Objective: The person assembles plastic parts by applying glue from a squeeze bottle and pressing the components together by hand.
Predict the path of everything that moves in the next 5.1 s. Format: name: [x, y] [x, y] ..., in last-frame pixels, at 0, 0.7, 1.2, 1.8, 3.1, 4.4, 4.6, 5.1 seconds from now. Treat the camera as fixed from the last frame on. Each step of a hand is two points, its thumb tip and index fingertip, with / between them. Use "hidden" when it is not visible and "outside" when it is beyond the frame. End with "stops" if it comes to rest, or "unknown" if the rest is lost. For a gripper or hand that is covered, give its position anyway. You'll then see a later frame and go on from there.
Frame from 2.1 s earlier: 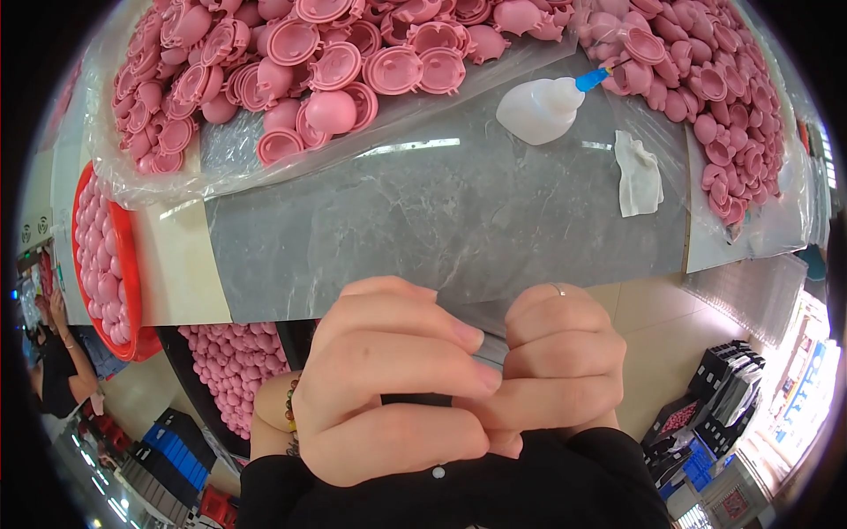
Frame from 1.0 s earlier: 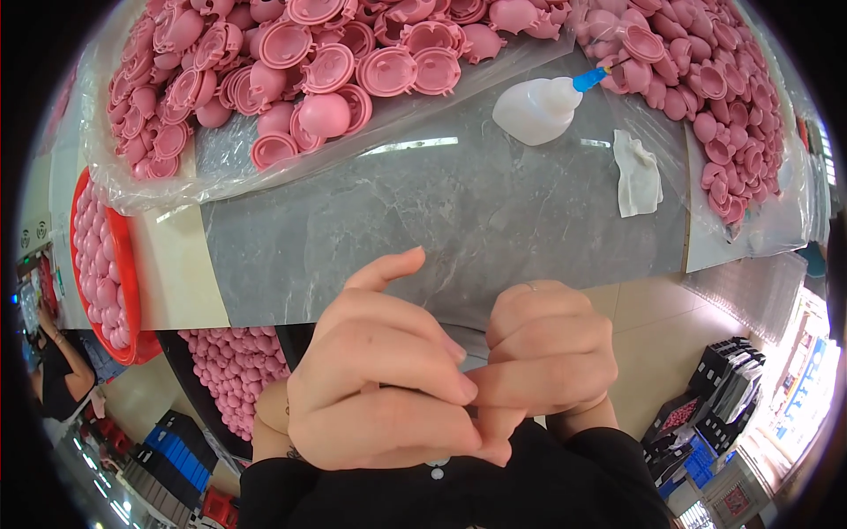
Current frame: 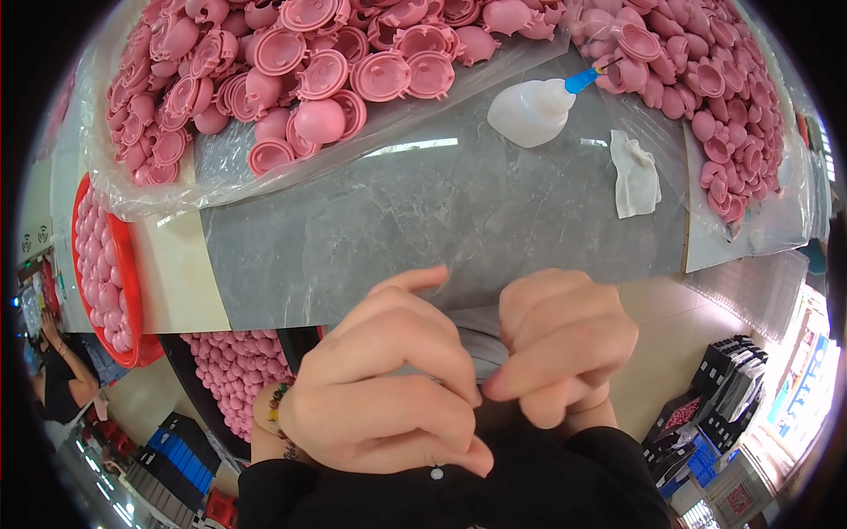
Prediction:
left hand: [482, 468]/[449, 443] [504, 432]/[467, 432] [486, 453]/[456, 425] [481, 428]/[433, 395] [502, 437]/[499, 431] [506, 437]/[448, 427] [505, 430]/[456, 428] [466, 394]/[422, 417]
right hand: [513, 442]/[505, 394] [466, 433]/[479, 375] [485, 435]/[486, 399] [456, 378]/[484, 368] [512, 419]/[494, 456] [457, 405]/[511, 424] [455, 405]/[511, 423] [427, 402]/[434, 415]

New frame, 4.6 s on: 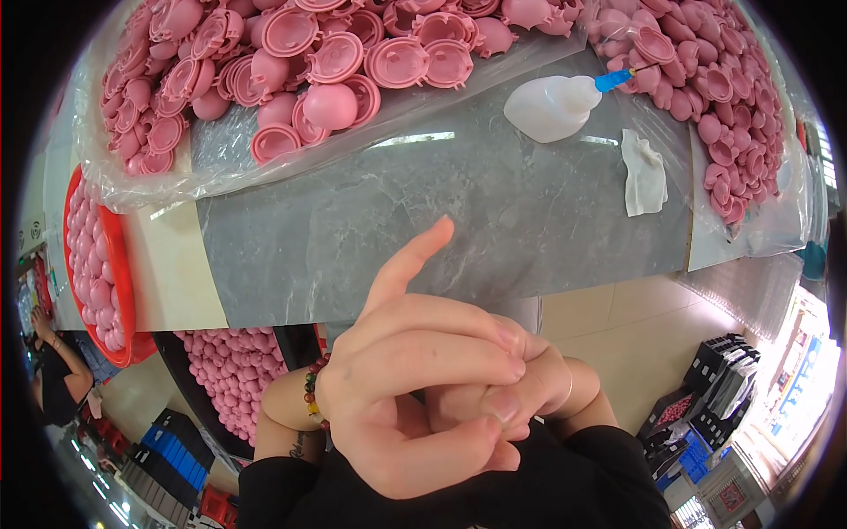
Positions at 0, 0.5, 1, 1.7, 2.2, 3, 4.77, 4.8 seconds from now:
left hand: [521, 426]/[475, 426] [479, 390]/[436, 415] [461, 455]/[397, 471] [484, 418]/[453, 463] [451, 385]/[446, 450] [421, 424]/[422, 459] [496, 430]/[441, 466] [497, 432]/[442, 467]
right hand: [471, 402]/[524, 419] [439, 399]/[445, 412] [453, 410]/[509, 416] [464, 397]/[454, 437] [449, 389]/[486, 417] [473, 418]/[458, 440] [474, 452]/[435, 425] [471, 451]/[435, 424]

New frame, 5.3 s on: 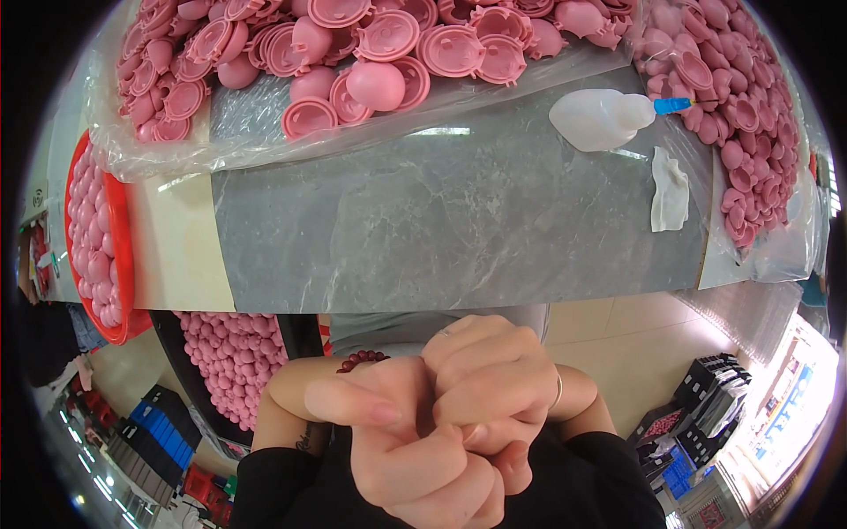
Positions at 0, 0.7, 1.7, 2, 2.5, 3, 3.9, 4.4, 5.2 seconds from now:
left hand: [508, 446]/[451, 471] [502, 457]/[443, 468] [502, 451]/[451, 453] [510, 467]/[460, 460] [513, 459]/[451, 460] [501, 455]/[444, 446] [479, 405]/[466, 452] [504, 456]/[443, 454] [506, 440]/[446, 481]
right hand: [458, 440]/[447, 425] [474, 441]/[454, 427] [460, 435]/[447, 421] [463, 437]/[449, 426] [458, 429]/[449, 419] [470, 422]/[476, 424] [457, 417]/[457, 419] [483, 426]/[471, 430] [467, 432]/[459, 415]

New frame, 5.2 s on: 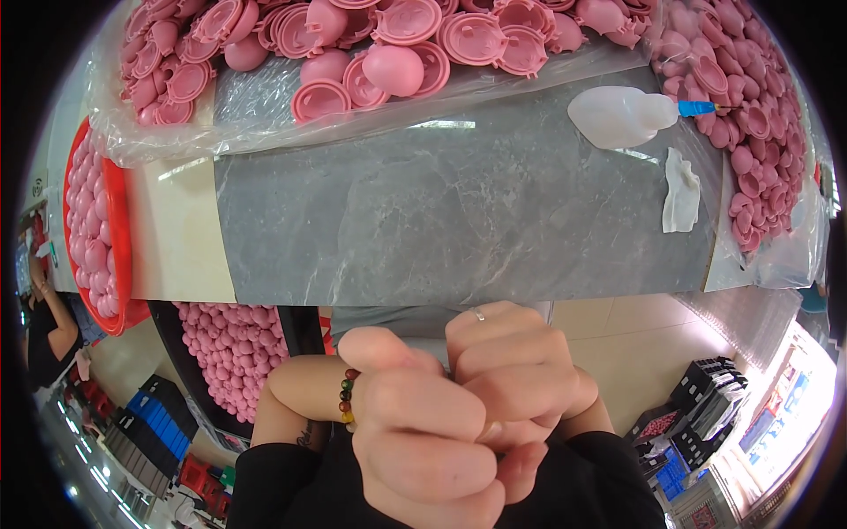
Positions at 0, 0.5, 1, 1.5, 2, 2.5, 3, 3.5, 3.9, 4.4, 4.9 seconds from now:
left hand: [515, 440]/[453, 482] [503, 409]/[458, 478] [533, 427]/[467, 480] [477, 422]/[422, 478] [490, 451]/[435, 491] [482, 425]/[430, 477] [490, 396]/[446, 478] [508, 431]/[451, 476] [502, 404]/[452, 453] [446, 394]/[441, 448] [457, 398]/[448, 445]
right hand: [479, 433]/[468, 414] [516, 440]/[460, 404] [508, 449]/[448, 416] [482, 448]/[434, 409] [491, 450]/[437, 414] [481, 451]/[437, 411] [482, 453]/[438, 414] [489, 434]/[446, 414] [529, 392]/[522, 418] [535, 410]/[502, 431] [514, 417]/[495, 432]

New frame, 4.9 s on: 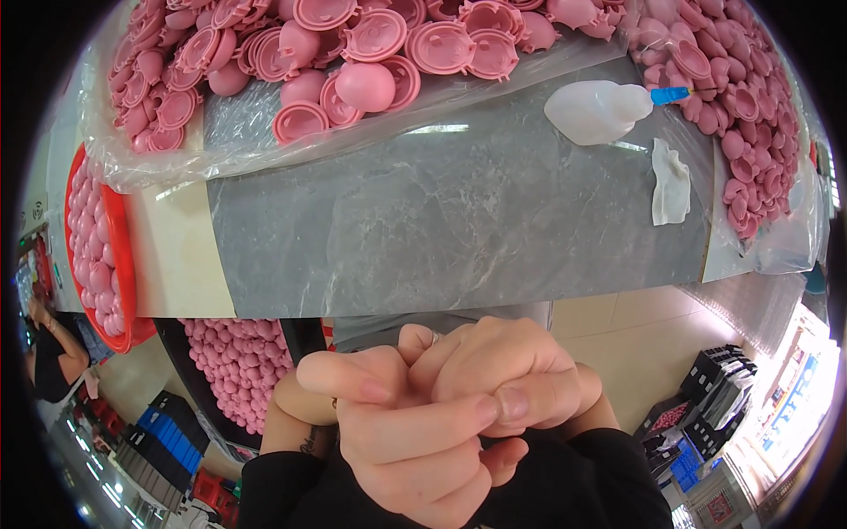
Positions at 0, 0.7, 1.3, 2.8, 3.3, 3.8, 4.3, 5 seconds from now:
white squeeze glue bottle with blue nozzle: [598, 111] [598, 111] [598, 111] [629, 114] [643, 277] [725, 273] [719, 328] [666, 349]
pink plastic half-shell with rim: [300, 124] [300, 124] [300, 124] [263, 125] [496, 260] [474, 262] [480, 277] [530, 305]
left hand: [452, 403]/[446, 449] [534, 430]/[501, 453] [498, 447]/[492, 441] [261, 137]/[251, 107] [526, 314]/[544, 219] [535, 322]/[520, 199] [534, 322]/[502, 198] [537, 336]/[536, 302]
right hand: [506, 421]/[491, 435] [567, 427]/[551, 456] [490, 426]/[512, 449] [604, 146]/[632, 91] [629, 328]/[570, 246] [731, 325]/[694, 163] [745, 413]/[719, 271] [677, 456]/[683, 324]

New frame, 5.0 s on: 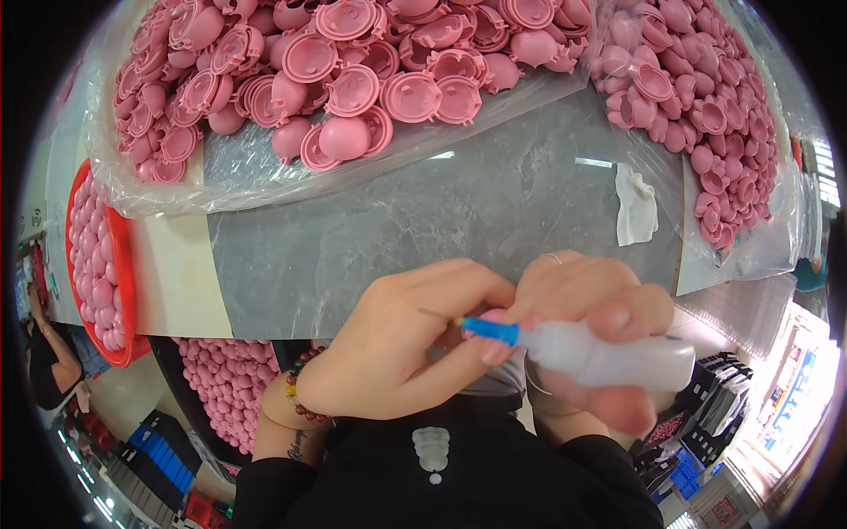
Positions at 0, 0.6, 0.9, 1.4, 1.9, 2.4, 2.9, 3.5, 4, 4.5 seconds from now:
white squeeze glue bottle with blue nozzle: [602, 356] [618, 351] [627, 334] [615, 402] [612, 402] [613, 390] [632, 372] [661, 252] [556, 142] [556, 142]
pink plastic half-shell with rim: [490, 324] [483, 311] [494, 307] [478, 289] [485, 291] [483, 295] [482, 298] [463, 289] [434, 286] [452, 292]
left hand: [503, 351]/[500, 322] [483, 352]/[474, 270] [476, 348]/[489, 269] [468, 347]/[450, 234] [479, 353]/[462, 235] [476, 358]/[461, 237] [481, 354]/[457, 239] [465, 342]/[439, 246] [431, 353]/[415, 233] [449, 350]/[433, 238]
right hand: [637, 455]/[618, 333] [639, 445]/[641, 291] [658, 430]/[651, 261] [609, 513]/[601, 339] [603, 516]/[591, 337] [611, 512]/[611, 315] [635, 492]/[627, 297] [670, 268]/[693, 183] [592, 180]/[658, 128] [713, 261]/[728, 246]

